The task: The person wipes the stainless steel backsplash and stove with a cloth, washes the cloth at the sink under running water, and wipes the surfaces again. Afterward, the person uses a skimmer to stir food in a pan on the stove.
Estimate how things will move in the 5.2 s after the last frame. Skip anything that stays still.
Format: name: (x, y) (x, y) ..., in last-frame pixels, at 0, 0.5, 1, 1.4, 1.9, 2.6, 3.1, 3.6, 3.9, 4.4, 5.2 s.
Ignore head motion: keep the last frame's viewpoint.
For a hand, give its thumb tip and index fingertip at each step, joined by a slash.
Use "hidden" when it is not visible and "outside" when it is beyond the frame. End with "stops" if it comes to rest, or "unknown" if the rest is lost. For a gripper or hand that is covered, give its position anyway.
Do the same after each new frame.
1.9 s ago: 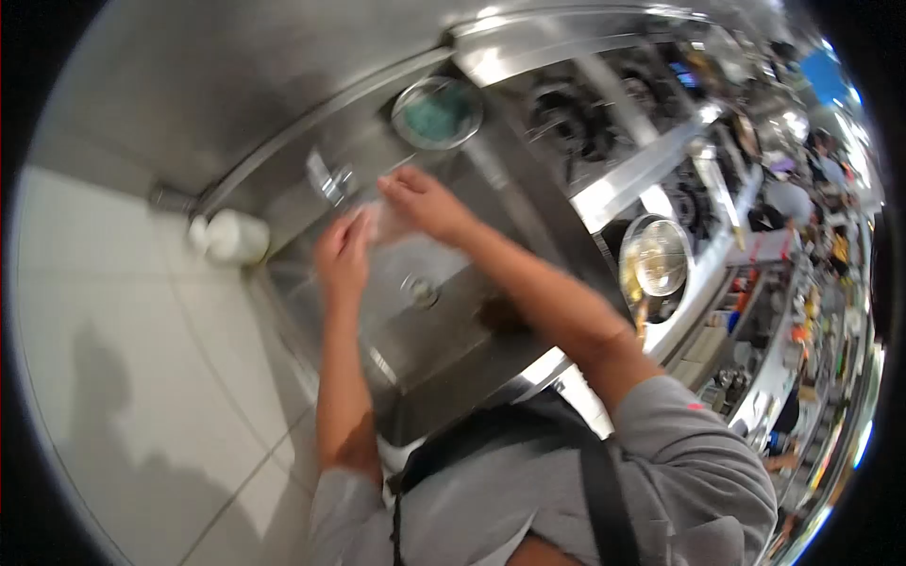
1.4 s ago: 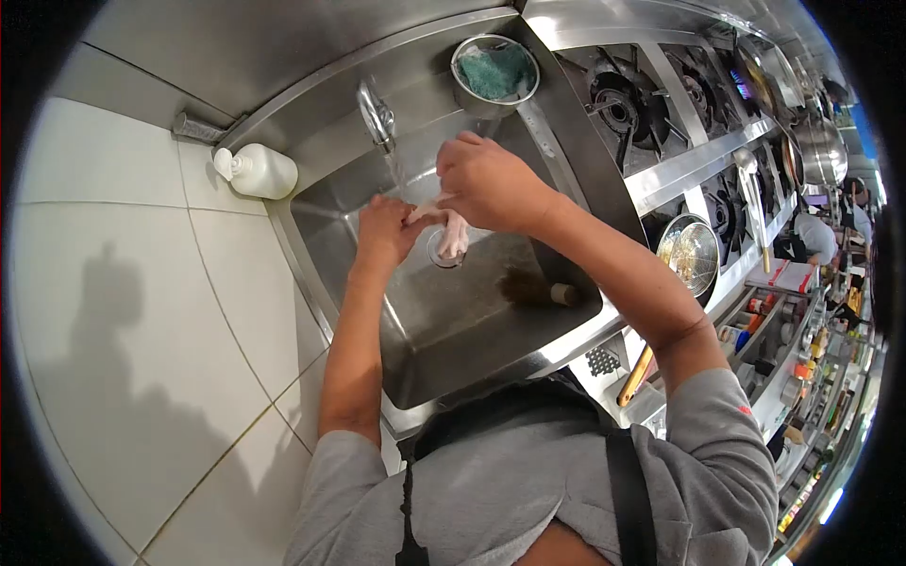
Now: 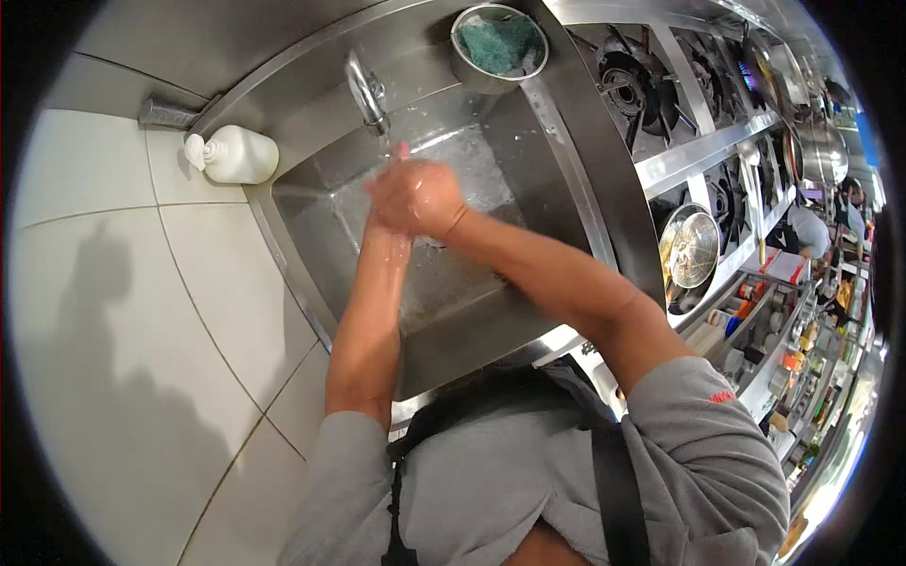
pale pink cloth: (388, 184) (417, 177) (420, 176) (395, 168) (423, 188) (429, 134) (455, 177) (372, 180) (389, 177) (383, 167) (390, 184)
left hand: (391, 151)/(415, 146) (422, 205)/(417, 194) (380, 168)/(402, 162) (388, 170)/(409, 162) (390, 144)/(405, 146) (362, 195)/(368, 187) (369, 222)/(371, 217) (386, 155)/(407, 149) (383, 159)/(405, 154) (339, 124)/(356, 117) (386, 176)/(401, 178)
right hand: (381, 180)/(404, 172) (400, 153)/(416, 154) (383, 195)/(391, 173) (386, 194)/(394, 187) (408, 160)/(420, 161) (474, 35)/(461, 39) (474, 136)/(472, 125) (361, 185)/(378, 174) (380, 168)/(400, 171) (413, 198)/(423, 191) (375, 192)/(398, 194)

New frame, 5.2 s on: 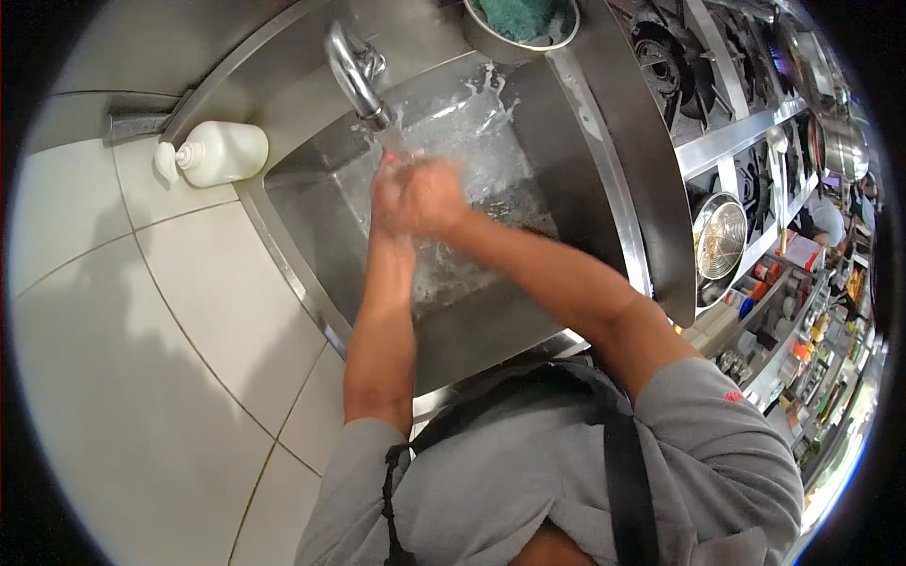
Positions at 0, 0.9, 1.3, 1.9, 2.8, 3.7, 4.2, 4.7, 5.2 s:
pale pink cloth: (396, 170) (436, 162) (389, 146) (382, 163) (437, 206) (455, 187) (412, 142) (432, 168) (324, 165)
left hand: (391, 158)/(410, 160) (312, 186)/(334, 179) (371, 140)/(412, 131) (334, 127)/(351, 118) (395, 168)/(413, 168) (374, 242)/(362, 239) (383, 148)/(409, 138) (399, 119)/(420, 111) (278, 144)/(304, 119)
right hand: (379, 183)/(406, 182) (482, 123)/(481, 105) (375, 166)/(396, 155) (423, 196)/(426, 188) (417, 166)/(437, 165) (559, 140)/(553, 123) (396, 163)/(404, 156) (382, 134)/(400, 121) (449, 160)/(449, 156)

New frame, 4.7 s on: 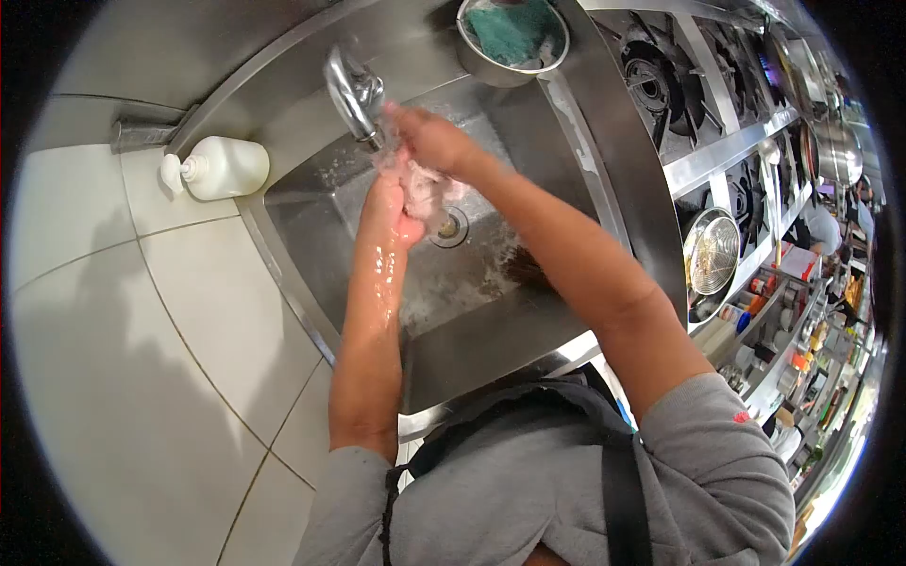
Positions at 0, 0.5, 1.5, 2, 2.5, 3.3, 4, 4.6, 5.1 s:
pale pink cloth: (426, 190) (322, 184) (401, 207) (413, 209) (393, 180) (451, 157) (395, 172) (393, 203) (350, 186)
left hand: (394, 141)/(415, 133) (279, 162)/(304, 139) (377, 186)/(402, 175) (393, 169)/(414, 164) (317, 197)/(322, 190) (338, 164)/(358, 152) (353, 137)/(374, 127) (370, 167)/(396, 165) (272, 166)/(294, 143)
right hand: (378, 155)/(396, 143) (443, 181)/(444, 178) (356, 257)/(386, 238) (395, 178)/(412, 183) (470, 168)/(463, 152) (368, 179)/(378, 159) (394, 199)/(401, 189) (423, 212)/(383, 159) (458, 189)/(458, 176)

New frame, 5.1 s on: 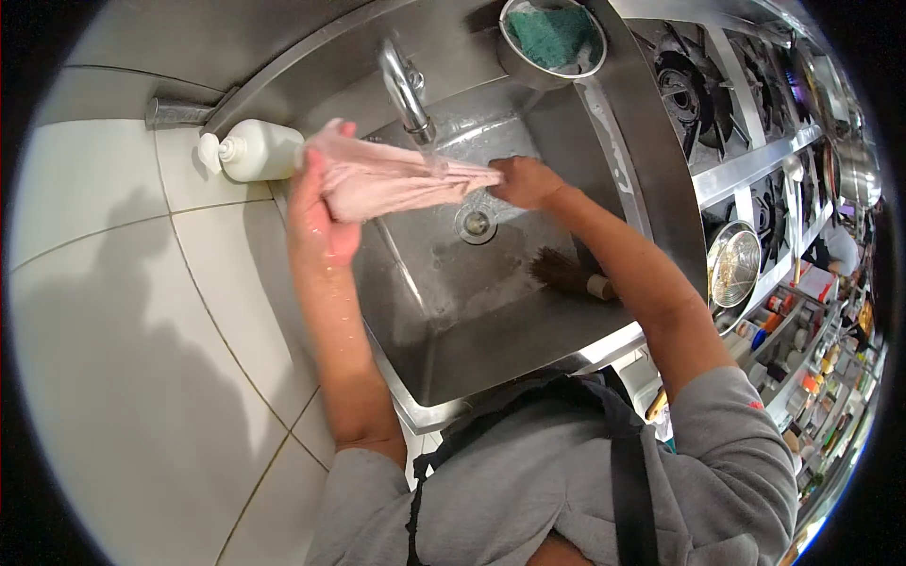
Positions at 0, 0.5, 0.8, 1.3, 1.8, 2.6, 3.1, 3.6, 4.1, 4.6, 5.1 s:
pale pink cloth: (389, 177) (441, 186) (451, 172) (462, 193) (436, 184) (465, 175) (459, 192) (393, 177) (442, 171) (460, 163) (454, 190)
left hand: (316, 151)/(337, 131) (412, 161)/(439, 155) (424, 161)/(451, 156) (424, 162)/(457, 159) (375, 201)/(375, 194) (427, 158)/(460, 151) (429, 141)/(446, 138) (333, 167)/(358, 154) (422, 160)/(443, 160) (483, 171)/(463, 145) (446, 155)/(449, 155)
right hand: (492, 187)/(493, 174) (398, 245)/(418, 234) (409, 213)/(432, 208) (458, 143)/(469, 149) (508, 170)/(516, 162) (403, 213)/(425, 203) (442, 133)/(432, 160) (464, 168)/(471, 156) (421, 169)/(445, 176) (466, 153)/(448, 159) (450, 164)/(438, 177)

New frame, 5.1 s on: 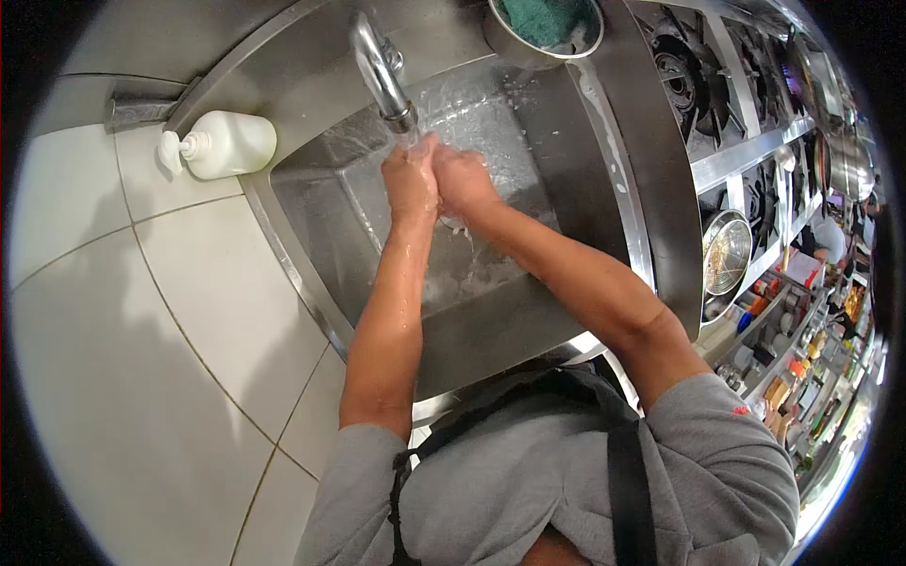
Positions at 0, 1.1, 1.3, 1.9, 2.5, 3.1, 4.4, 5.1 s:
pale pink cloth: (436, 177) (420, 173) (441, 155) (436, 196) (453, 167) (452, 203) (442, 194) (458, 177)
left hand: (427, 140)/(430, 139) (402, 162)/(432, 164) (418, 157)/(443, 148) (423, 195)/(433, 179) (487, 203)/(458, 167) (464, 200)/(463, 196) (447, 207)/(474, 200) (460, 180)/(454, 157)
right hand: (431, 150)/(419, 164) (425, 168)/(436, 153) (432, 201)/(437, 180) (471, 143)/(489, 126) (456, 155)/(460, 153) (466, 166)/(447, 148) (447, 190)/(401, 161) (483, 204)/(486, 194)

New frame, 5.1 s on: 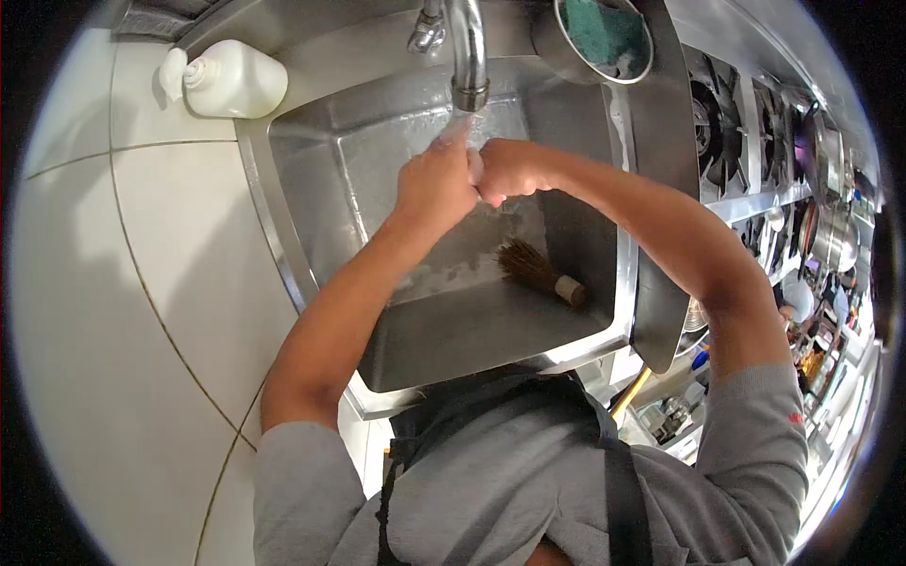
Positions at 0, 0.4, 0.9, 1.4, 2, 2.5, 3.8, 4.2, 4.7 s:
pale pink cloth: (474, 170) (456, 157) (454, 163) (448, 160) (450, 150) (468, 164) (692, 440) (655, 501) (633, 510)
left hand: (476, 174)/(476, 148) (470, 172)/(472, 167) (451, 157)/(443, 145) (471, 160)/(473, 158) (472, 155)/(474, 160) (459, 181)/(450, 161) (418, 110)/(447, 45) (560, 396)/(547, 363) (628, 512)/(630, 499)
right hand: (493, 203)/(497, 193) (499, 161)/(466, 125) (462, 174)/(468, 174) (482, 144)/(454, 117) (482, 163)/(451, 124) (484, 184)/(488, 171) (706, 449)/(695, 425) (663, 503)/(663, 491) (639, 511)/(638, 503)

